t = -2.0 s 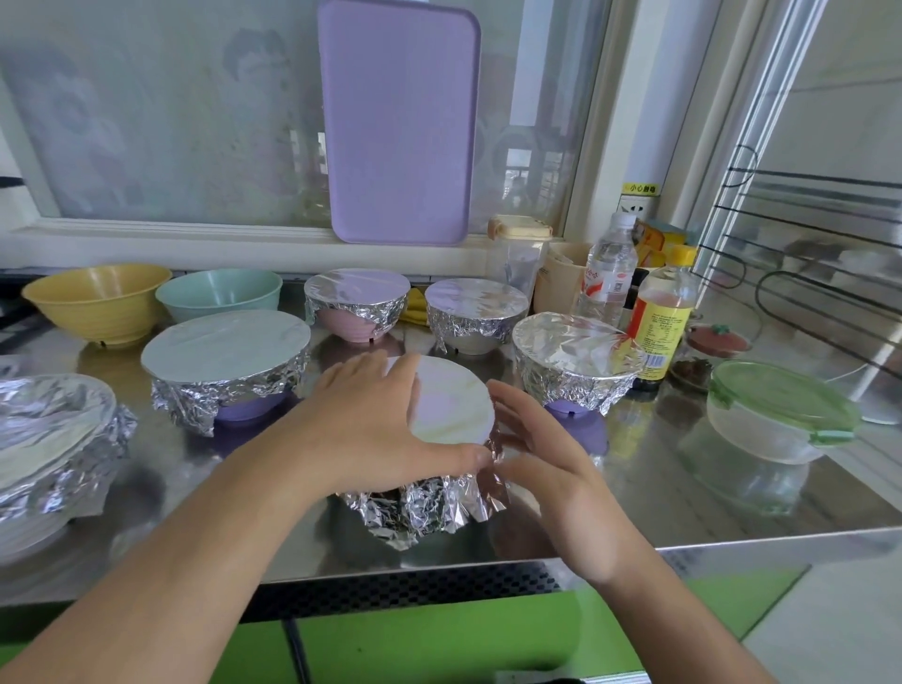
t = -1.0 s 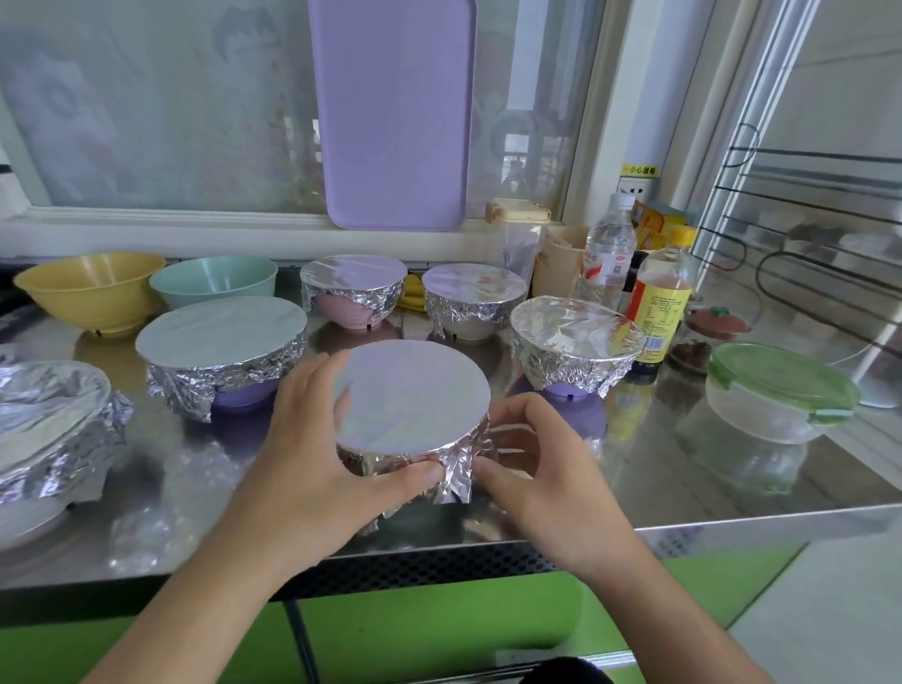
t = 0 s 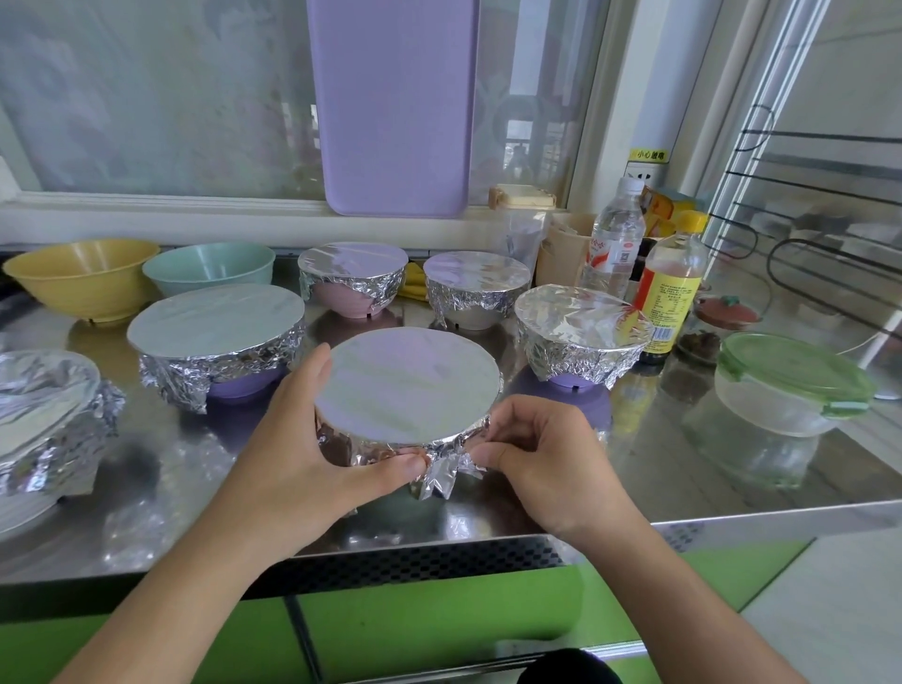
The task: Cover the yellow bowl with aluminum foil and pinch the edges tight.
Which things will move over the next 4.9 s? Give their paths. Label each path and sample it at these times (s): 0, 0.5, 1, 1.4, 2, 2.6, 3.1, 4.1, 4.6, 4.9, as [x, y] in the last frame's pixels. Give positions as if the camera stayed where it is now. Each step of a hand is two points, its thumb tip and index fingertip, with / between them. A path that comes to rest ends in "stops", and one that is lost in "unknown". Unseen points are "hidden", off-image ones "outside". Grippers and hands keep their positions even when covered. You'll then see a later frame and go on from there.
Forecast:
foil-covered mint green bowl: [409, 406] [408, 404] [400, 404] [401, 398] [397, 402] [399, 397] [397, 403] [382, 407] stops
left hand: [423, 471]/[331, 330] [416, 473]/[325, 330] [413, 487]/[323, 336] [428, 462]/[314, 327] [404, 489]/[314, 326] [424, 467]/[309, 314] [403, 480]/[343, 346] [377, 456]/[279, 327] [419, 468]/[306, 321] [388, 464]/[302, 339]
right hand: [477, 456]/[488, 450] [470, 445]/[467, 362] [477, 447]/[497, 343] [427, 457]/[453, 348] [436, 459]/[473, 321] [419, 465]/[458, 329] [438, 455]/[464, 345] [466, 433]/[479, 339] [459, 447]/[470, 368] [471, 383]/[468, 320]

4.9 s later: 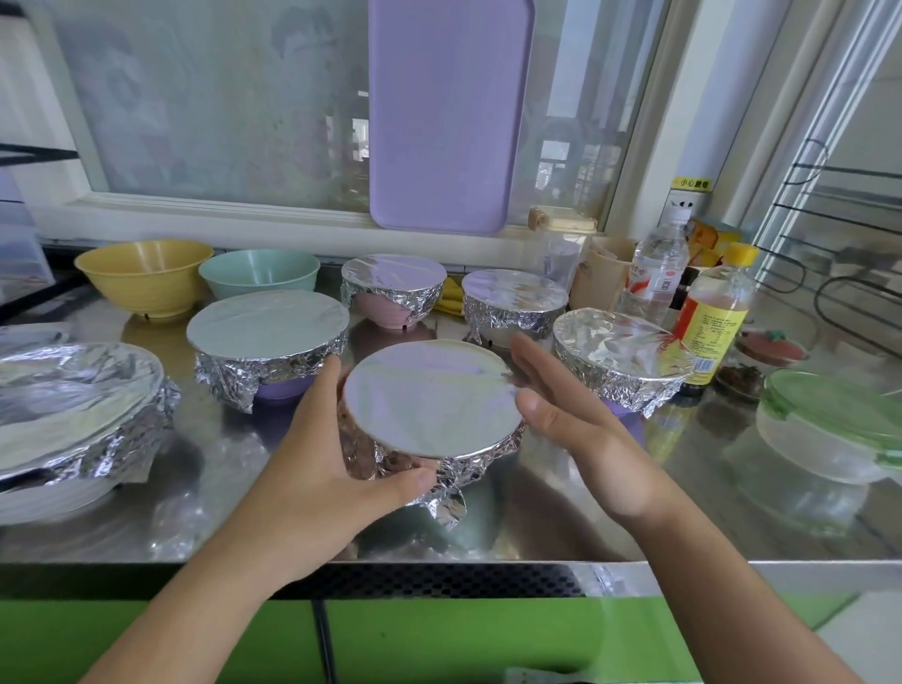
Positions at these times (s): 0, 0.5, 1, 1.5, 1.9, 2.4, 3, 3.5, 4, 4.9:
foil-covered mint green bowl: [431, 420] [438, 420] stops
left hand: [431, 479]/[354, 350] [482, 477]/[382, 346] [473, 488]/[375, 338] [476, 480]/[344, 340] [463, 456]/[396, 381] [462, 455]/[358, 340] [468, 444]/[365, 332] [460, 439]/[381, 344] [490, 484]/[422, 368] [465, 489]/[401, 370]
right hand: [517, 404]/[513, 341] [503, 394]/[504, 347] [511, 430]/[508, 374] [537, 380]/[508, 385] [497, 428]/[482, 377] [486, 391]/[479, 338] [446, 382]/[439, 354] [494, 430]/[491, 350] [497, 469]/[499, 365] [490, 453]/[491, 365]

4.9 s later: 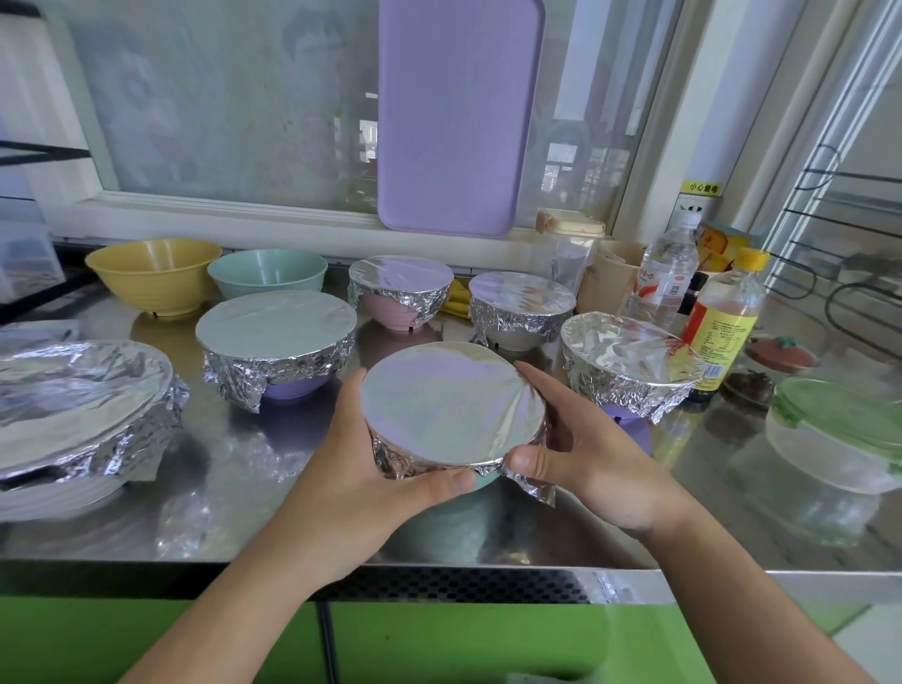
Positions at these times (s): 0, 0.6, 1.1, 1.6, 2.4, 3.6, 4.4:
left hand: [474, 493]/[410, 372] [424, 453]/[395, 360] [423, 471]/[398, 384] [467, 510]/[374, 356] [473, 499]/[390, 377] [462, 491]/[403, 384] [459, 509]/[382, 360]
right hand: [499, 457]/[500, 368] [517, 448]/[501, 382] [512, 466]/[511, 386] [488, 488]/[541, 381] [482, 496]/[533, 416] [481, 490]/[504, 418] [482, 484]/[493, 401]

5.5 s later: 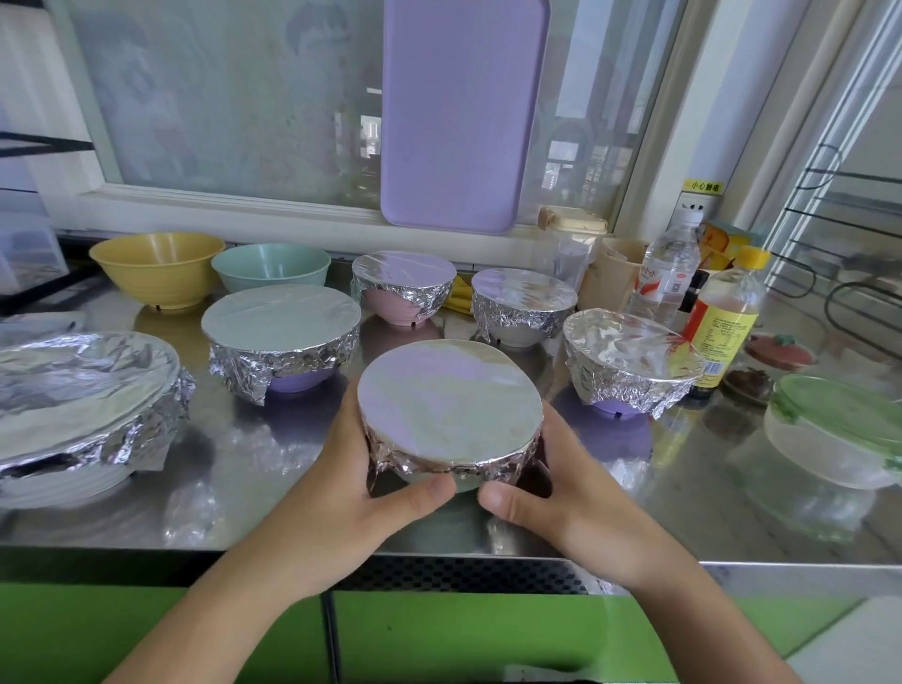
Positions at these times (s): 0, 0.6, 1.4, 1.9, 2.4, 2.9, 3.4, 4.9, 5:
left hand: [450, 477]/[401, 364] [416, 456]/[380, 352] [444, 479]/[397, 365] [458, 485]/[403, 370] [453, 490]/[401, 376] [402, 450]/[391, 380] [424, 481]/[390, 383] [466, 476]/[381, 348] [467, 476]/[383, 349]
right hand: [475, 493]/[497, 389] [500, 459]/[502, 379] [467, 460]/[492, 379] [458, 485]/[501, 378] [473, 474]/[500, 381] [502, 445]/[509, 384] [472, 481]/[507, 387] [477, 452]/[516, 381] [477, 454]/[515, 377]

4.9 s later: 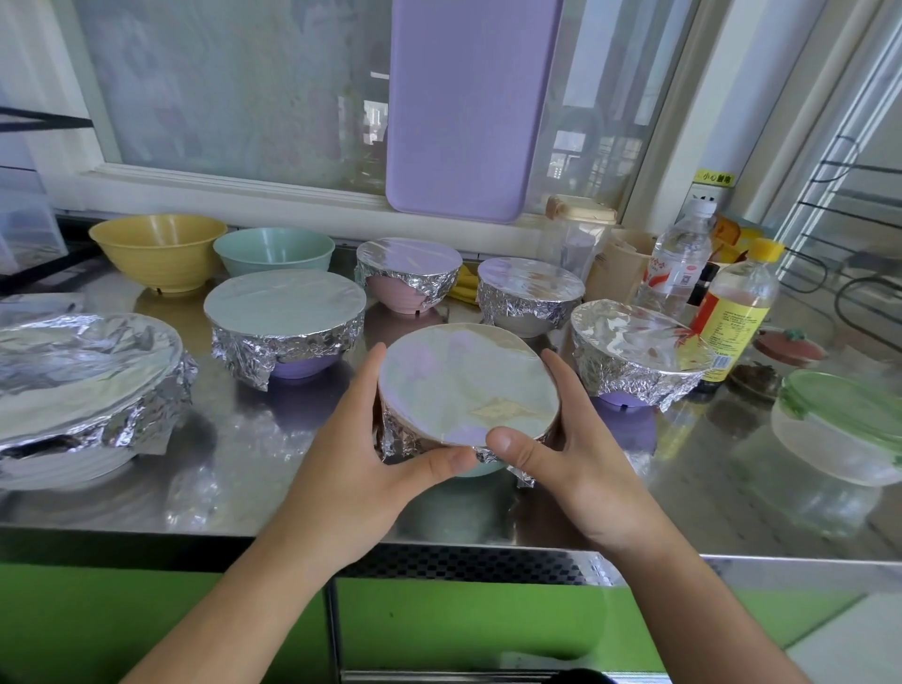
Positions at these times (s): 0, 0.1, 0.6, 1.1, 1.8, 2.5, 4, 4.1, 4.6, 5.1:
foil-covered mint green bowl: [468, 401] [467, 400] [467, 402] [466, 401] [451, 401] [441, 399] [461, 404] [463, 405] [461, 410] [465, 416]
left hand: [475, 465]/[389, 335] [475, 466]/[391, 336] [473, 470]/[391, 341] [472, 470]/[392, 335] [488, 467]/[396, 356] [420, 388]/[350, 323] [481, 479]/[418, 354] [481, 480]/[432, 357] [473, 489]/[400, 366] [476, 512]/[427, 367]
right hand: [486, 442]/[527, 371] [485, 443]/[526, 367] [480, 461]/[534, 354] [479, 461]/[535, 350] [480, 458]/[523, 405] [529, 396]/[531, 347] [501, 488]/[529, 360] [513, 482]/[507, 372] [500, 485]/[523, 408] [486, 486]/[499, 383]

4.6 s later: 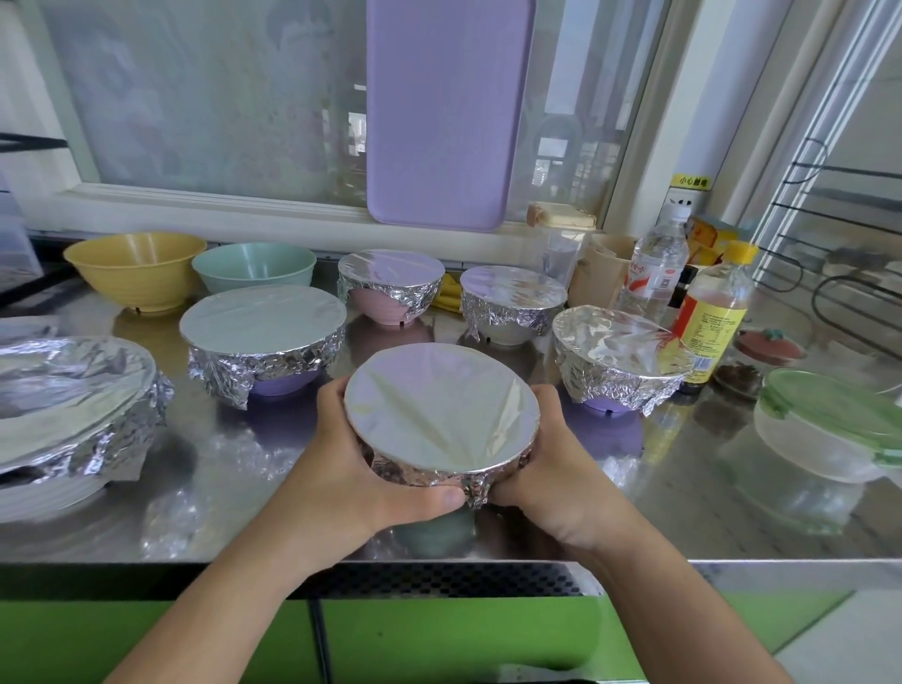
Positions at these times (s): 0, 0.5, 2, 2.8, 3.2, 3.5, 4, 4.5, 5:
left hand: [454, 503]/[378, 381] [455, 528]/[405, 381] [418, 493]/[365, 356] [465, 485]/[347, 354] [495, 467]/[339, 349] [465, 470]/[379, 353] [433, 473]/[373, 360] [437, 449]/[434, 444] [422, 439]/[413, 434]
right hand: [483, 497]/[505, 418] [469, 499]/[481, 393] [517, 490]/[538, 367] [502, 493]/[529, 349] [489, 467]/[496, 364] [512, 457]/[504, 379] [503, 471]/[496, 397] [491, 445]/[496, 438] [513, 433]/[510, 426]

